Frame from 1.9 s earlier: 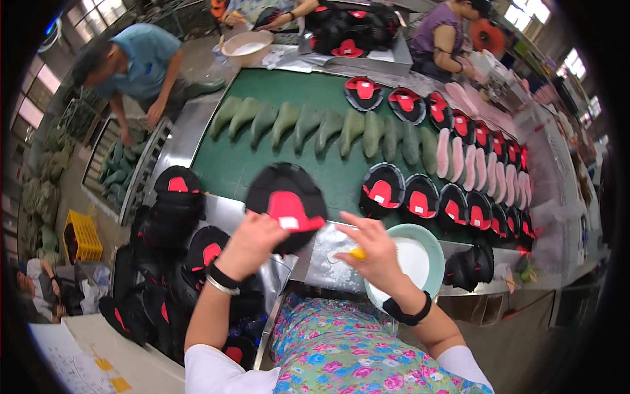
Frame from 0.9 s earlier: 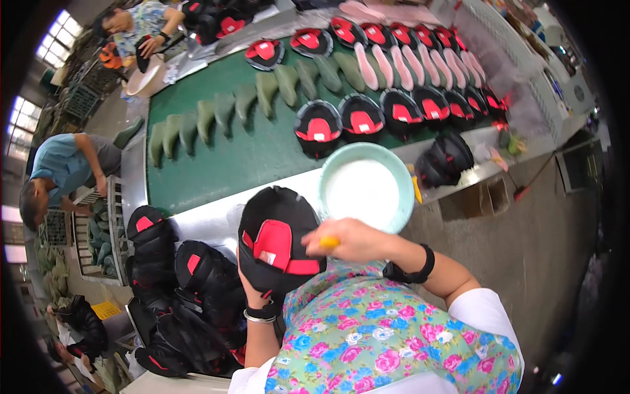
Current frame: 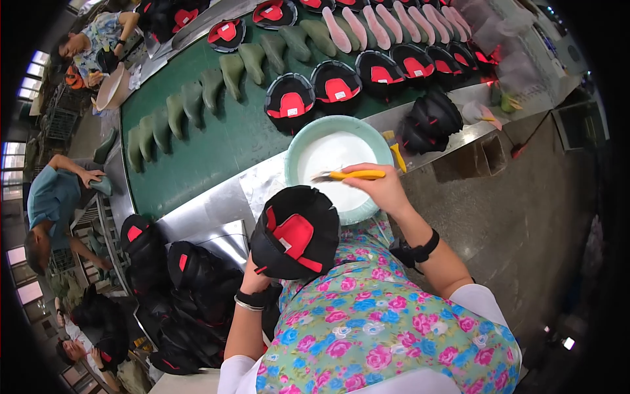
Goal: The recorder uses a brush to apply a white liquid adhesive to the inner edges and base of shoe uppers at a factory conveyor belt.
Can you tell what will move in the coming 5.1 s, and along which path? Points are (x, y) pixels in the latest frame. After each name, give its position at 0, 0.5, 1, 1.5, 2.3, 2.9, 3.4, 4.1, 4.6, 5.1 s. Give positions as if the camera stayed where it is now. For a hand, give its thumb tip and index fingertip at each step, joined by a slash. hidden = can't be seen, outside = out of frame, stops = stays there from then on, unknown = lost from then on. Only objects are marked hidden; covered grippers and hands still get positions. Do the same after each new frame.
yellow-handled brush: (349, 175) (347, 184) (324, 231) (269, 196) (336, 174) (334, 182) (270, 175) (265, 193) (222, 190) (196, 222)
black and red shoe upper: (295, 232) (283, 219) (262, 211) (262, 234) (237, 195) (269, 117) stops
black and red shoe upper: hidden hidden hidden hidden hidden hidden hidden (124, 250) (186, 209) (184, 203)
left hand: (282, 255)/(272, 234) (264, 233)/(258, 216) (246, 232)/(237, 215) (241, 248)/(249, 232) (211, 211)/(219, 201) (248, 166)/(237, 155) (164, 277)/(156, 269) (121, 268)/(118, 270) (175, 222)/(177, 222) (180, 220)/(169, 217)
right hand: (348, 182)/(345, 172) (341, 182)/(348, 185) (316, 234)/(325, 232) (273, 202)/(266, 192) (337, 163)/(338, 170) (338, 167)/(340, 175) (255, 147)/(267, 165) (250, 174)/(261, 189) (212, 194)/(223, 199) (198, 224)/(194, 218)

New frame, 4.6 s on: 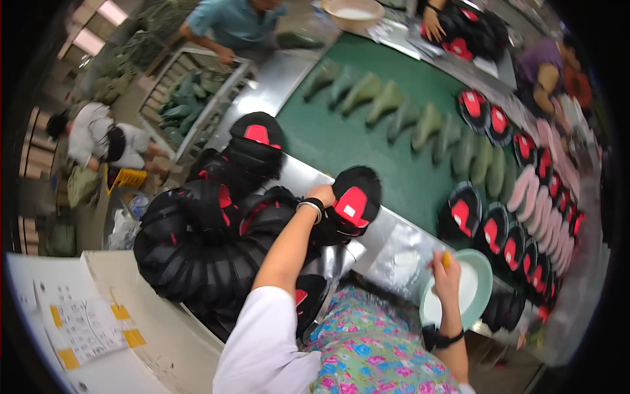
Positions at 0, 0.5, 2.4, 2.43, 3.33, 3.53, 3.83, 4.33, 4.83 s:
yellow-handled brush: (446, 261) (356, 225) (455, 302) (457, 303) (461, 326) (461, 334) (481, 311) (465, 284) (476, 300)
black and red shoe upper: (353, 200) (365, 197) (419, 315) (422, 314) (435, 290) (436, 286) (430, 284) (422, 322) (417, 259)
left hand: (331, 196)/(327, 195) (343, 205)/(333, 187) (393, 309)/(397, 298) (396, 308)/(400, 297) (415, 290)/(418, 271) (414, 286)/(418, 267) (408, 282)/(409, 266) (407, 300)/(419, 292) (394, 247)/(399, 240)
right hand: (436, 253)/(434, 265) (355, 228)/(357, 219) (451, 302)/(454, 300) (454, 303)/(457, 301) (465, 322)/(460, 327) (465, 331)/(461, 333) (480, 309)/(479, 310) (461, 295)/(461, 287) (483, 294)/(477, 299)

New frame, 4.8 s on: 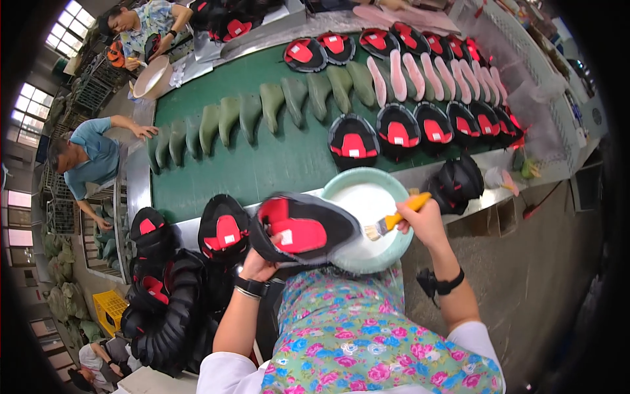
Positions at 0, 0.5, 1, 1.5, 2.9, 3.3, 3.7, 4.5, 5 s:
yellow-handled brush: (396, 217) (370, 221) (227, 250) (220, 261) (365, 235) (359, 271) (356, 249) (294, 236) (345, 230)
black and red shoe upper: (303, 229) (297, 160) (309, 160) stops
black and red shoe upper: (224, 227) (224, 227) (224, 226) (218, 242) (318, 271) (300, 253) (285, 250) (302, 280) (245, 195)
left hand: (276, 235)/(280, 225) (301, 193)/(298, 186) (213, 258)/(200, 251) (217, 264)/(204, 246) (300, 279)/(300, 262) (286, 268)/(279, 249) (269, 264)/(263, 247) (275, 280)/(283, 281) (230, 210)/(235, 203)
right hand: (397, 206)/(397, 215) (373, 210)/(373, 218) (232, 248)/(231, 245) (213, 267)/(212, 256) (364, 240)/(365, 235) (356, 268)/(359, 272) (354, 249)/(358, 248) (291, 238)/(294, 237) (350, 220)/(349, 227)

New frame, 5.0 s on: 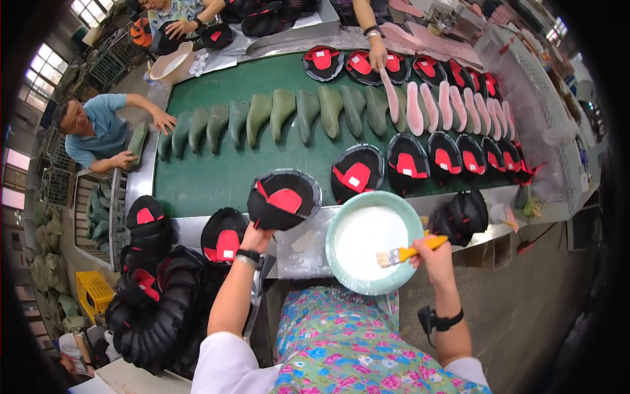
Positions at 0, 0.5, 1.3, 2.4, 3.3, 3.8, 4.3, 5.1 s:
yellow-handled brush: (411, 251) (333, 228) (245, 277) (364, 268) (359, 298) (298, 266) (303, 250) (333, 251)
black and red shoe upper: (283, 199) (298, 175) stops
black and red shoe upper: (225, 236) (227, 239) (237, 247) (317, 294) (295, 265) (273, 285) (290, 296) (260, 176)
left hand: (266, 214)/(270, 206) (244, 241)/(241, 227) (220, 260)/(206, 243) (301, 305)/(300, 284) (277, 281)/(275, 264) (255, 292)/(266, 282) (265, 301)/(271, 297) (257, 205)/(253, 196)
right hand: (417, 241)/(414, 248) (318, 227)/(320, 236) (237, 287)/(236, 276) (367, 272)/(366, 263) (355, 300)/(358, 300) (300, 272)/(296, 261) (299, 248)/(307, 251) (337, 239)/(338, 245)

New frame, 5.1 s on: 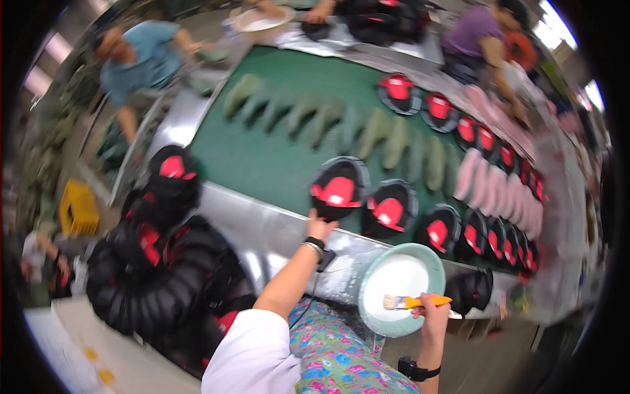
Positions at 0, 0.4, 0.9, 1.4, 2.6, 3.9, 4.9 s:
yellow-handled brush: (416, 302) (401, 290) (371, 288) (357, 281) (263, 247) (394, 291) (406, 318)
black and red shoe upper: hidden hidden hidden (92, 259) (260, 220) (331, 333) (367, 306)
left hand: (327, 216)/(324, 204) (264, 283)/(261, 266) (125, 321)/(109, 311) (121, 267)/(107, 256) (247, 251)/(234, 226) (301, 336)/(305, 314) (343, 310)/(340, 290)
right hand: (425, 293)/(422, 298) (410, 267)/(405, 278) (367, 264)/(366, 278) (349, 259)/(348, 275) (262, 254)/(264, 245) (390, 290)/(393, 288) (405, 315)/(403, 320)

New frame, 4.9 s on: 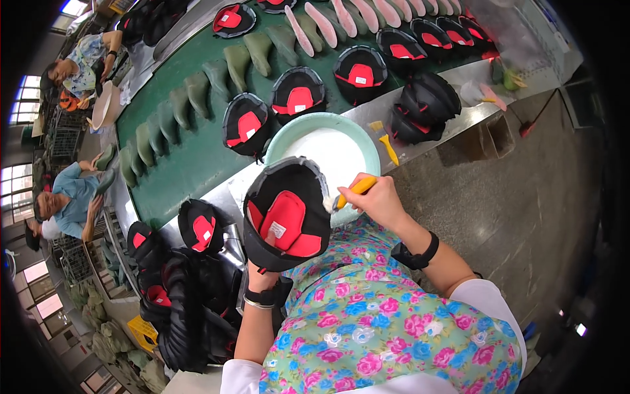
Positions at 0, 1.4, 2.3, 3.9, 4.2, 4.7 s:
yellow-handled brush: (350, 192) (241, 182) (240, 188) (310, 191) (256, 215) (276, 233)
black and red shoe upper: (286, 214) (258, 238) (207, 149) stops
black and red shoe upper: (201, 227) (201, 227) (199, 225) (242, 254) (253, 246) (237, 233)
left hand: (272, 233)/(265, 216) (238, 242)/(248, 232) (192, 229)/(173, 230) (222, 265)/(219, 244) (233, 250)/(234, 226) (218, 245)/(216, 228)
right hand: (343, 190)/(352, 196) (237, 185)/(245, 183) (230, 166)/(236, 179) (304, 194)/(308, 188) (257, 222)/(256, 211) (269, 230)/(281, 232)

